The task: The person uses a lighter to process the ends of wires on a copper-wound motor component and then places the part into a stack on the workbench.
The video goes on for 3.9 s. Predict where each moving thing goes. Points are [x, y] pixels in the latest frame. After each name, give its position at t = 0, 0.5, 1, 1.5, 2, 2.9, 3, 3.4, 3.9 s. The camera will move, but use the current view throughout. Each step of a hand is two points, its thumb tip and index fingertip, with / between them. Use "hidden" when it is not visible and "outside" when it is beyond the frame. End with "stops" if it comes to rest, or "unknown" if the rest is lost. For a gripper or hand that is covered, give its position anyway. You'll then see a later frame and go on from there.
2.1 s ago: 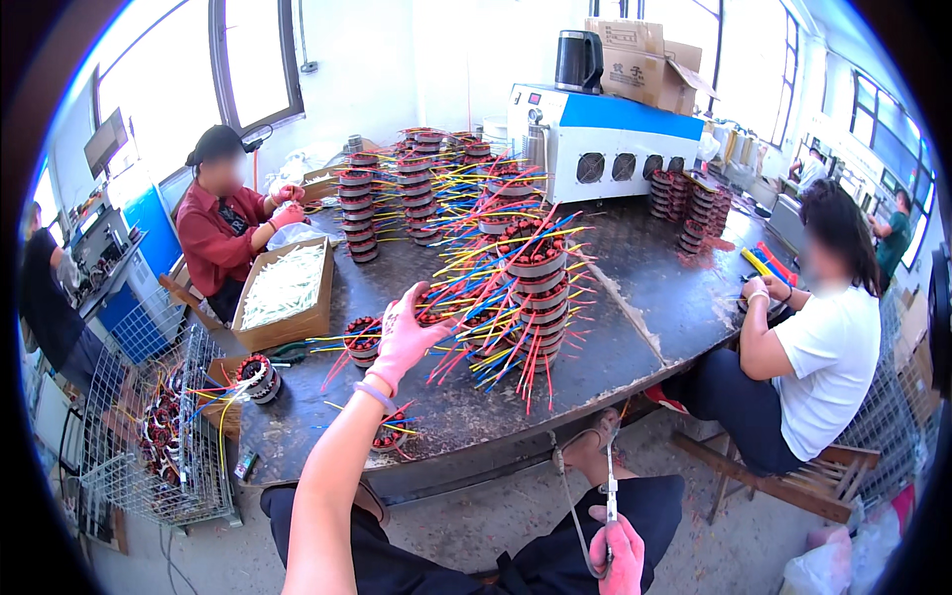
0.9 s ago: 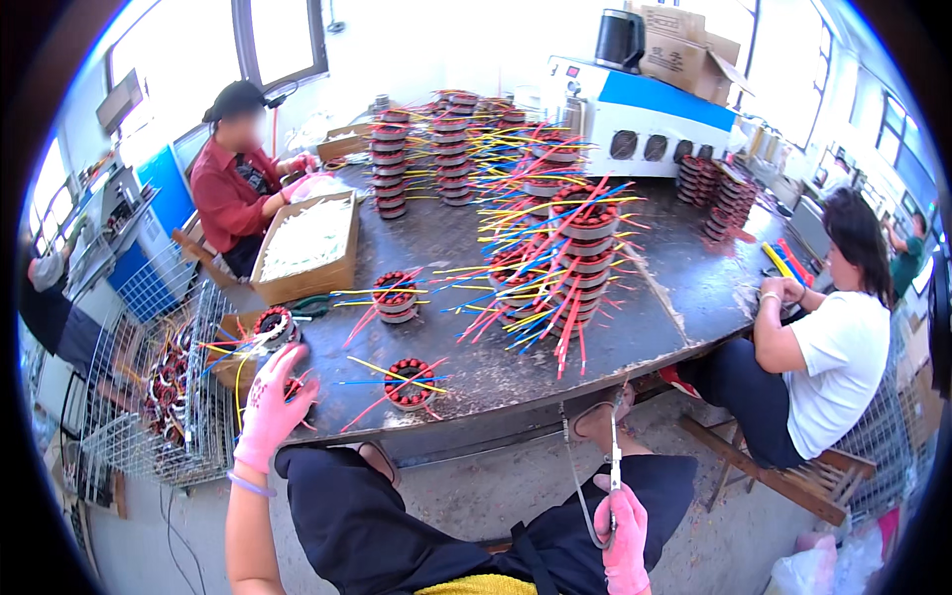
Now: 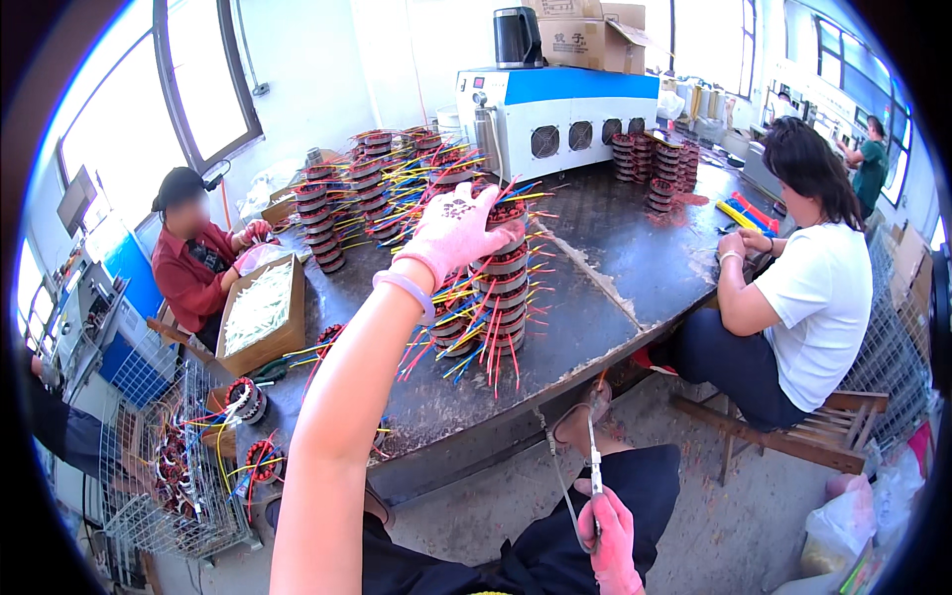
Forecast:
gas torch with white handle: [597, 470] [593, 473] [592, 471] [596, 471] [592, 473] [515, 495] [492, 495] [469, 512] [459, 510]
copper-wound stator with colored wires: [498, 213] [485, 220] [480, 225] [483, 206] [480, 209] [481, 217] stops
left hand: [518, 231]/[488, 187] [497, 258]/[487, 188] [494, 262]/[478, 190] [506, 238]/[482, 173] [503, 235]/[482, 180] [357, 454]/[341, 394] [371, 467]/[359, 402] [373, 466]/[363, 407] [391, 458]/[361, 401]
right hand: [600, 494]/[577, 489] [598, 496]/[574, 490] [596, 496]/[573, 489] [598, 497]/[576, 488] [595, 501]/[573, 492] [524, 517]/[509, 517] [502, 517]/[488, 516] [477, 532]/[469, 533] [467, 529]/[459, 529]

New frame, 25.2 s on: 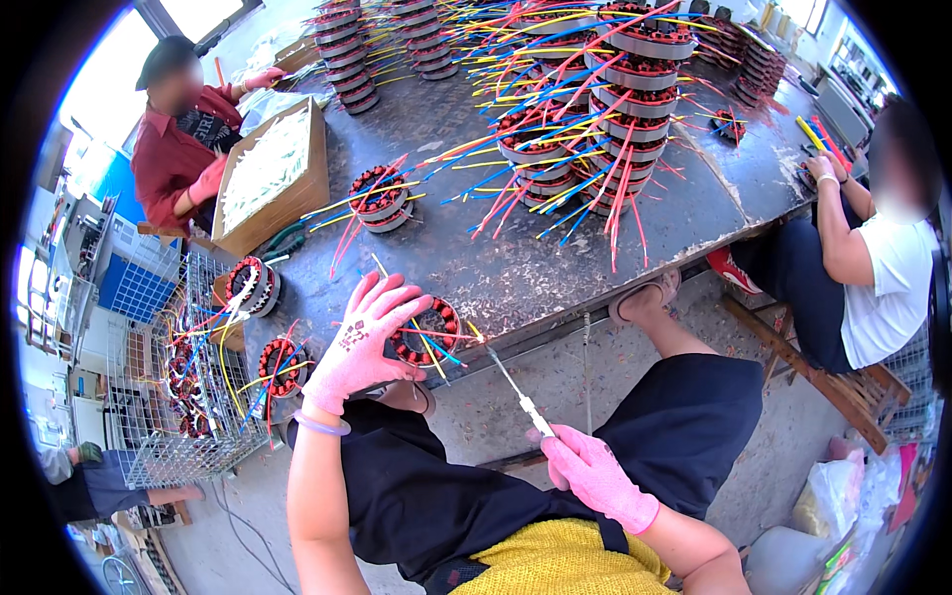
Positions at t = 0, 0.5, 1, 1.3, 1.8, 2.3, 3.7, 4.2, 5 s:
gas torch with white handle: [533, 411] [531, 410] [530, 411] [530, 411] [535, 410] [597, 397] [616, 392] [578, 402] [556, 408]
copper-wound stator with colored wires: [283, 366] [283, 366] [283, 366] [283, 366] [283, 366] [283, 366] hidden [277, 371] [420, 321]
copper-wound stator with colored wires: [424, 332] [425, 332] [424, 332] [424, 332] [424, 332] [385, 299] [363, 183] [370, 176] [370, 176]
right hand: [545, 443]/[528, 438] [545, 442]/[526, 442] [544, 442]/[527, 440] [545, 442]/[527, 440] [549, 441]/[532, 438] [609, 433]/[586, 426] [626, 426]/[602, 422] [597, 432]/[572, 429] [571, 440]/[554, 434]

